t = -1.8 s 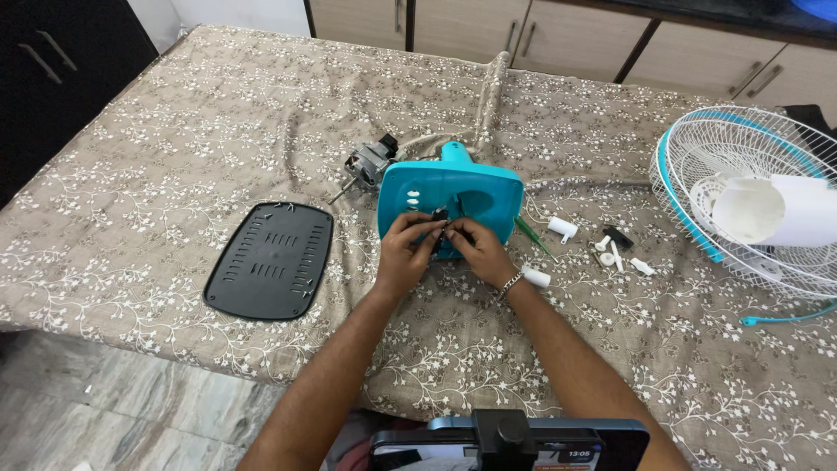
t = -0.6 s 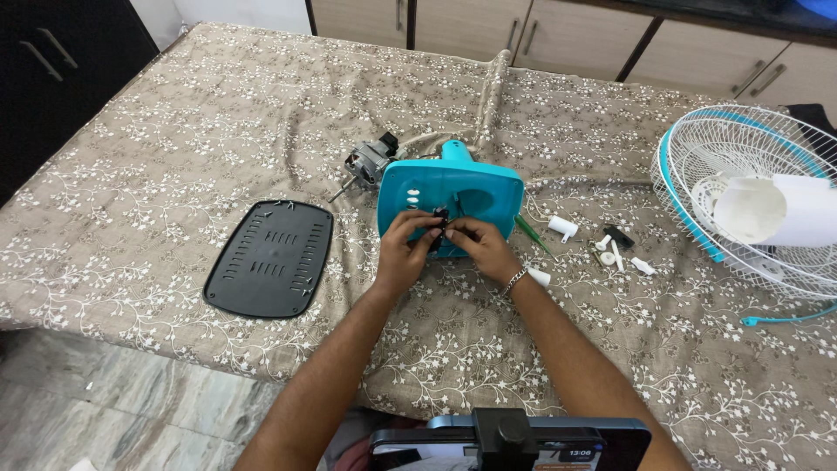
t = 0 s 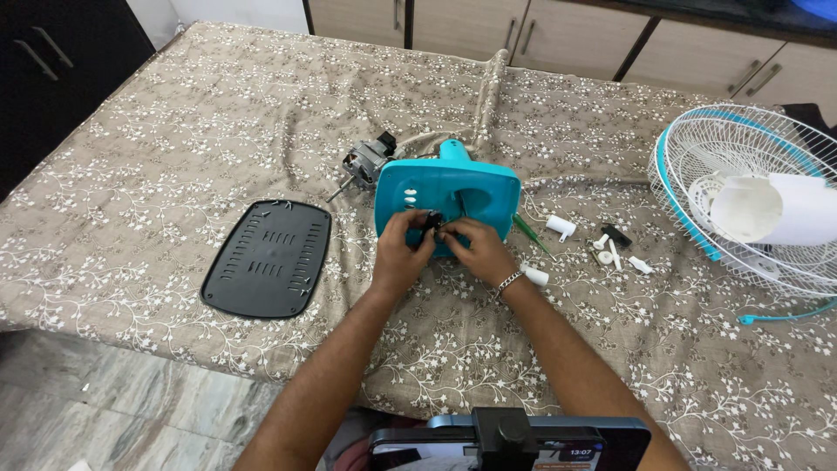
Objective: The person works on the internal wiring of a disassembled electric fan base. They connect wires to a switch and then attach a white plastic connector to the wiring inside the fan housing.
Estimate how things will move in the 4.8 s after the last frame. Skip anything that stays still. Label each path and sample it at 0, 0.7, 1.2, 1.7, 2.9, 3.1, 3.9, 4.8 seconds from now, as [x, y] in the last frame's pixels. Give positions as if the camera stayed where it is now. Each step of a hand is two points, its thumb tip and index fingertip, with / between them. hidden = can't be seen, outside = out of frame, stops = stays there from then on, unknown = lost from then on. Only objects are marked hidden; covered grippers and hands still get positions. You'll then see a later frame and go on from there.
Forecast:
black fan speed switch: [432, 224] [429, 235] [428, 244] [430, 239] [431, 240] [427, 239] [424, 240] hidden
left hand: [431, 232]/[422, 213] [433, 240]/[437, 216] [433, 246]/[440, 229] [425, 232]/[423, 220] [427, 233]/[422, 222] [433, 235]/[428, 226] [434, 235]/[429, 224] [443, 234]/[440, 228]
right hand: [444, 237]/[443, 231] [469, 239]/[464, 227] [465, 244]/[458, 234] [453, 254]/[469, 242] [453, 260]/[458, 243] [455, 265]/[457, 246] [466, 246]/[463, 236] [458, 239]/[458, 231]

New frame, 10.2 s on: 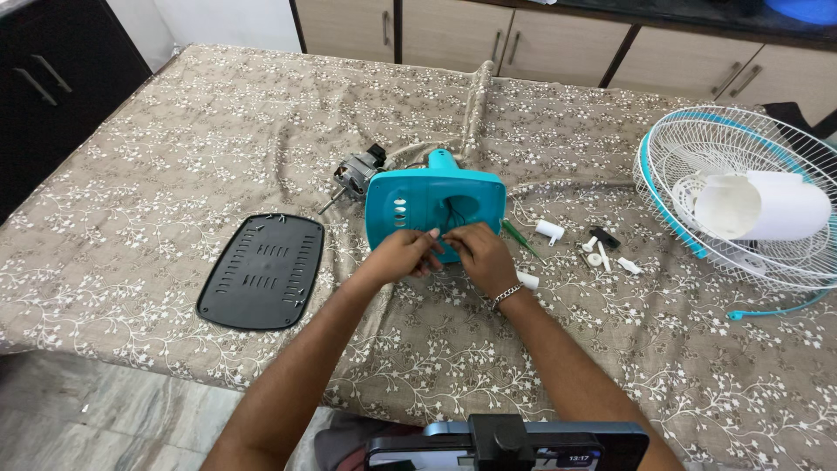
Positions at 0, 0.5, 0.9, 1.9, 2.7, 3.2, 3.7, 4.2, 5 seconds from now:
black fan speed switch: hidden hidden hidden hidden hidden [416, 243] [418, 246] [432, 230] [422, 228]
left hand: [434, 233]/[440, 254] [428, 248]/[431, 243] [439, 235]/[441, 254] [434, 244]/[425, 245] [428, 253]/[426, 247] [428, 260]/[400, 231] [431, 264]/[405, 226] [437, 251]/[413, 203] [430, 246]/[414, 212]

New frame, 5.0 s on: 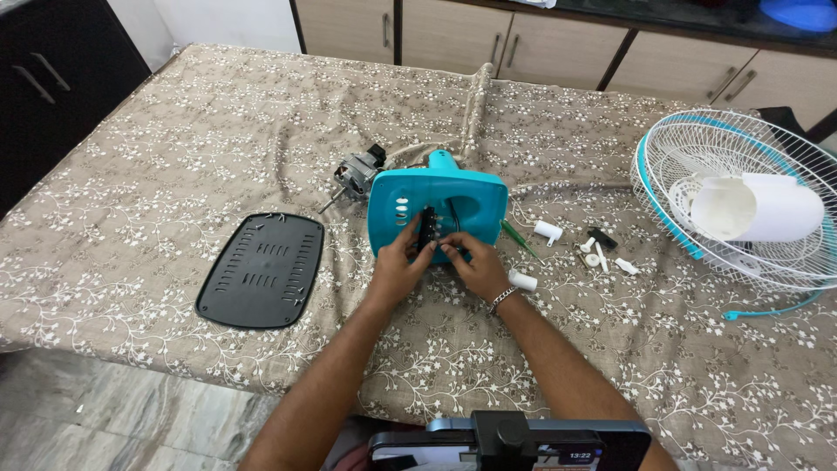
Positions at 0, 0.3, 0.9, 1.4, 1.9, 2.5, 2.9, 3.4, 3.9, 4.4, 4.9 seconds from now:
left hand: [434, 246]/[417, 212] [436, 248]/[426, 217] [439, 247]/[434, 220] [441, 248]/[435, 221] [440, 248]/[435, 221] [440, 249]/[435, 222] [440, 249]/[436, 220] [440, 248]/[434, 221] [438, 247]/[433, 228] stops

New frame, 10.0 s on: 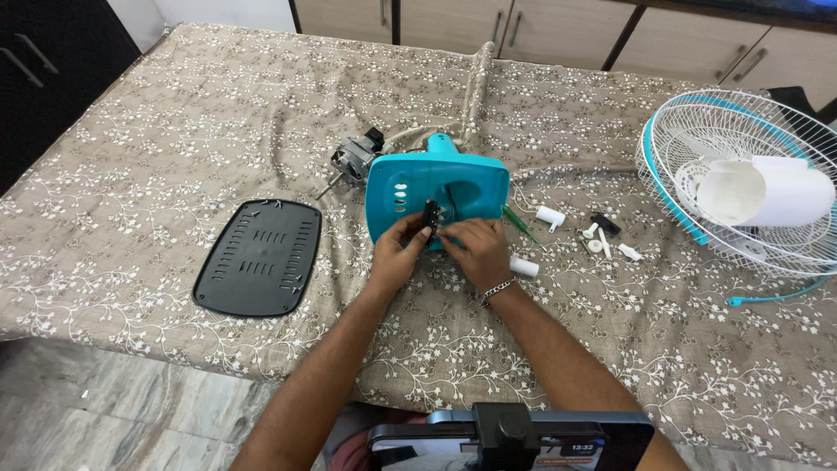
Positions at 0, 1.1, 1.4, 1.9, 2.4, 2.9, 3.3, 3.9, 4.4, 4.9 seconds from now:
black fan speed switch: [430, 215] [425, 213] [428, 215] [427, 215] [429, 216] [429, 217] [424, 228] [418, 230] [414, 231] [408, 228]
left hand: [426, 231]/[424, 216] [424, 229]/[419, 213] [426, 231]/[421, 214] [426, 229]/[418, 213] [429, 231]/[421, 214] [427, 231]/[420, 219] [420, 230]/[414, 225] [416, 230]/[408, 228] [416, 238]/[399, 213] [449, 238]/[450, 213]
right hand: [441, 240]/[444, 233] [439, 237]/[444, 230] [439, 238]/[441, 231] [438, 232]/[440, 228] [438, 233]/[441, 230] [441, 235]/[443, 231] [461, 220]/[456, 217] [447, 244]/[451, 225] [450, 238]/[453, 230] [456, 234]/[464, 220]

